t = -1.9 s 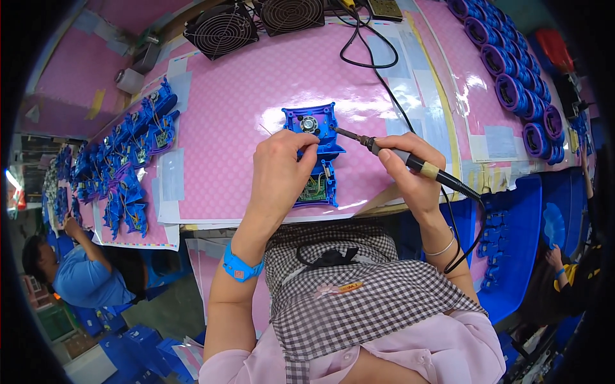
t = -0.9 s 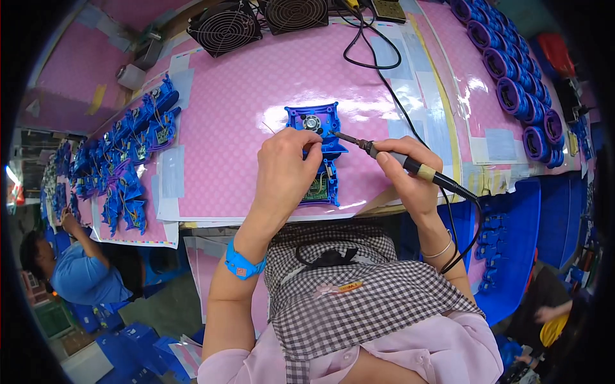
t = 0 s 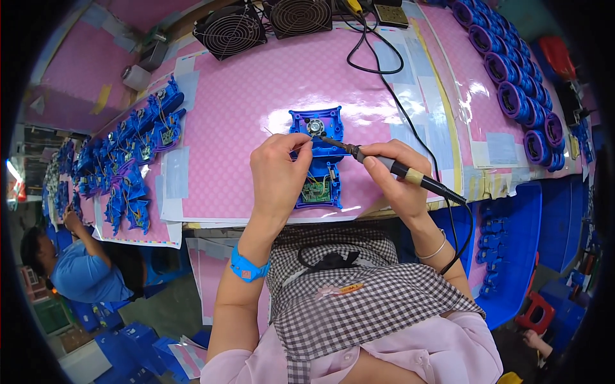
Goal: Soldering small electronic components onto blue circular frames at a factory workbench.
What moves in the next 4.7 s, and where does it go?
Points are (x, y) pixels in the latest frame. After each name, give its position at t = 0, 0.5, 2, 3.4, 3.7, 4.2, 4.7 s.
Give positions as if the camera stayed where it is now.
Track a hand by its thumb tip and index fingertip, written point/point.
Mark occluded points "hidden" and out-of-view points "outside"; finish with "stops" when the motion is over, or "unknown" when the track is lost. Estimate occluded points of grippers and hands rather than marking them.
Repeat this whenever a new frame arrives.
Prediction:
soldering iron: (392, 166) (398, 164) (460, 138) (358, 162) (430, 160) (396, 174) (395, 171)
blue housing with speaker and circuit board: (317, 157) (317, 157) (145, 192) (153, 198) stops
blue housing with speaker and circuit board: (517, 102) (517, 102) (418, 104) (323, 158) stops
left hand: (306, 144)/(305, 139) (306, 145)/(306, 138) (166, 191)/(160, 185) (306, 188)/(286, 203) (248, 158)/(259, 158) (304, 148)/(302, 141) (303, 147)/(302, 141)
right hand: (369, 161)/(365, 149) (376, 157)/(372, 144) (436, 121)/(446, 104) (352, 166)/(348, 161) (433, 166)/(416, 130) (374, 165)/(370, 154) (371, 164)/(370, 151)

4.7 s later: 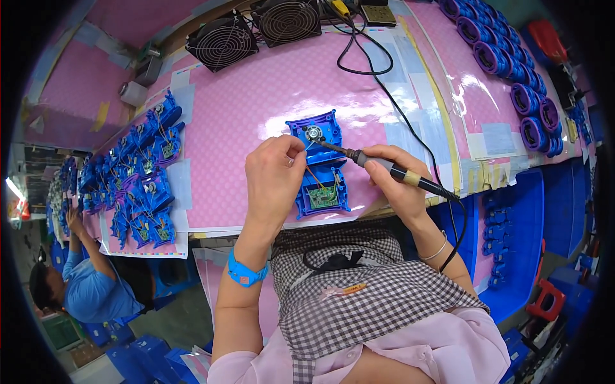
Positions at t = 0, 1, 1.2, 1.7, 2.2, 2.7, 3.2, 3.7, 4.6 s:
soldering iron: (392, 170) (401, 159) (403, 157) (410, 155) (412, 155) (404, 159) (406, 159) (402, 161) (415, 162)
left hand: (301, 153)/(299, 147) (319, 147)/(318, 134) (317, 145)/(317, 133) (301, 157)/(295, 153) (295, 166)/(290, 170) (320, 148)/(317, 144) (320, 151)/(318, 146) stops

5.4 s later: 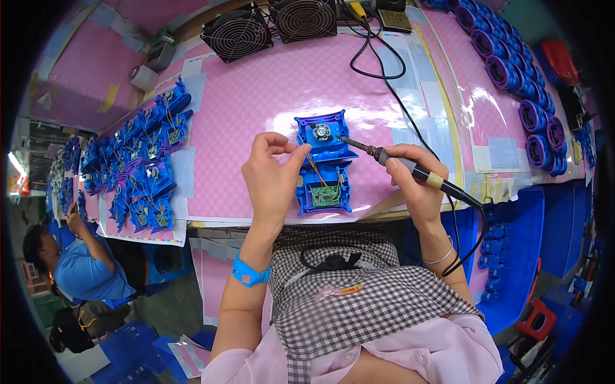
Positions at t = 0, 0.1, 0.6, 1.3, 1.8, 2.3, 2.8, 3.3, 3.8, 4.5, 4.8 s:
soldering iron: (413, 170) (411, 170) (397, 169) (430, 167) (502, 102) (516, 114) (394, 144) (406, 125) (377, 121) (420, 170) (403, 164)
blue housing with speaker and circuit board: (324, 163) (324, 163) (324, 163) (324, 163) (339, 159) (232, 126) (207, 114) stops
blue half-shell with speaker: (504, 70) (504, 70) (504, 70) (504, 70) (504, 70) (505, 75) (341, 130) (351, 132) (339, 90) (320, 134) (320, 134)
blue half-shell with circuit board: (504, 80) (504, 80) (504, 80) (504, 80) (504, 80) (506, 88) (339, 148) (328, 186) (307, 197) (319, 188) (319, 188)
left hand: (303, 145)/(289, 143) (302, 146)/(288, 142) (314, 148)/(312, 143) (315, 147)/(314, 142) (314, 161)/(307, 152) (244, 131)/(242, 131) (238, 146)/(254, 157) (310, 192)/(293, 193) (298, 215)/(285, 221) (280, 158)/(291, 143) (262, 150)/(266, 141)
right hand: (389, 161)/(389, 149) (387, 163)/(387, 149) (373, 162)/(372, 151) (402, 157)/(400, 144) (500, 82)/(508, 80) (506, 91)/(516, 91) (366, 149)/(374, 131) (367, 116)/(383, 103) (368, 123)/(365, 115) (405, 158)/(397, 152) (386, 160)/(382, 146)

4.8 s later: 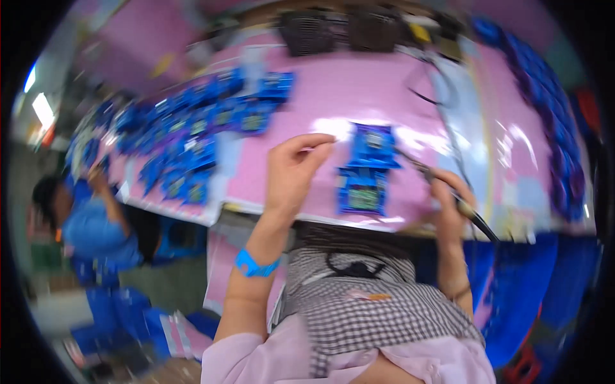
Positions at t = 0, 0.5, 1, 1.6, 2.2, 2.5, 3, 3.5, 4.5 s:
soldering iron: (448, 192) (476, 174) (454, 197) (445, 192) (439, 200) (461, 193) (453, 190) (457, 190) (458, 192)
left hand: (328, 148)/(332, 140) (60, 71)/(67, 86) (356, 156)/(359, 144) unknown
right hand: (434, 185)/(434, 171) (469, 165)/(463, 152) (437, 186)/(435, 175) (427, 181)/(425, 171) (422, 190)/(421, 179) (442, 180)/(441, 171) (434, 181)/(432, 171) (437, 179)/(437, 170) (438, 183)/(438, 173)

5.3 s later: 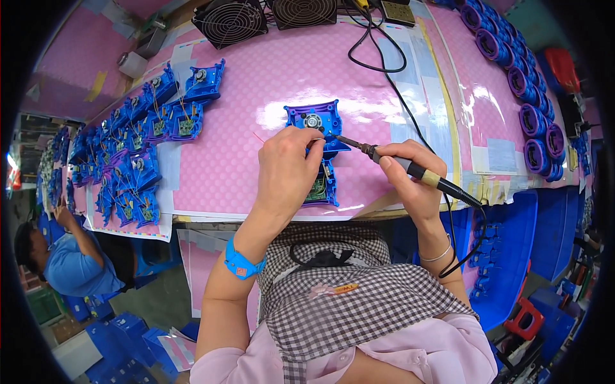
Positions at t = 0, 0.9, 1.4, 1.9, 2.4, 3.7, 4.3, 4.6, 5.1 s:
soldering iron: (409, 167) (421, 168) (396, 164) (418, 161) (464, 151) (494, 129) (336, 121) (411, 117) (370, 132)
blue half-shell with speaker: (315, 125) (315, 125) (315, 125) (315, 125) (319, 127) hidden hidden (164, 155) (164, 155)
blue half-shell with circuit board: (320, 184) (320, 184) (320, 184) (320, 184) (327, 186) hidden hidden (164, 198) (164, 198)
blue half-shell with speaker: (556, 138) (556, 138) (556, 138) (556, 138) (556, 138) (493, 71) (312, 125) (348, 82) (338, 90)
blue half-shell with circuit board: (557, 149) (557, 149) (557, 149) (557, 149) (557, 149) (494, 83) (342, 166) (343, 151) (307, 175)
left hand: (319, 142)/(318, 136) (291, 135)/(285, 126) (304, 141)/(306, 133) (306, 141)/(306, 134) (293, 143)/(290, 137) (159, 186)/(153, 184) (261, 155)/(251, 154) (317, 151)/(295, 159) (286, 188)/(268, 201)
right hand: (385, 160)/(381, 150) (394, 156)/(393, 145) (370, 156)/(367, 145) (392, 151)/(390, 137) (455, 131)/(448, 119) (485, 103)/(502, 101) (332, 129)/(339, 109) (378, 95)/(392, 82) (361, 125)/(354, 116)

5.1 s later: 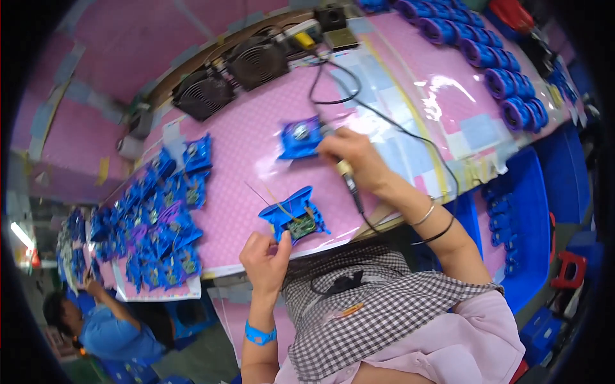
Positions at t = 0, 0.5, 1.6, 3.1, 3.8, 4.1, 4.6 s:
soldering iron: (341, 163) (392, 171) (366, 183) (377, 166) stops
blue half-shell with speaker: (302, 137) (293, 170) stops
left hand: (285, 233)/(274, 248) (202, 215)/(210, 195) (279, 185)/(274, 181) (293, 184)/(292, 173) (296, 177)/(293, 165) (247, 190)/(246, 188) (270, 188)/(264, 187)
right hand: (332, 159)/(323, 154) (379, 172)/(366, 160) (344, 184)/(339, 173) (353, 168)/(347, 158) stops

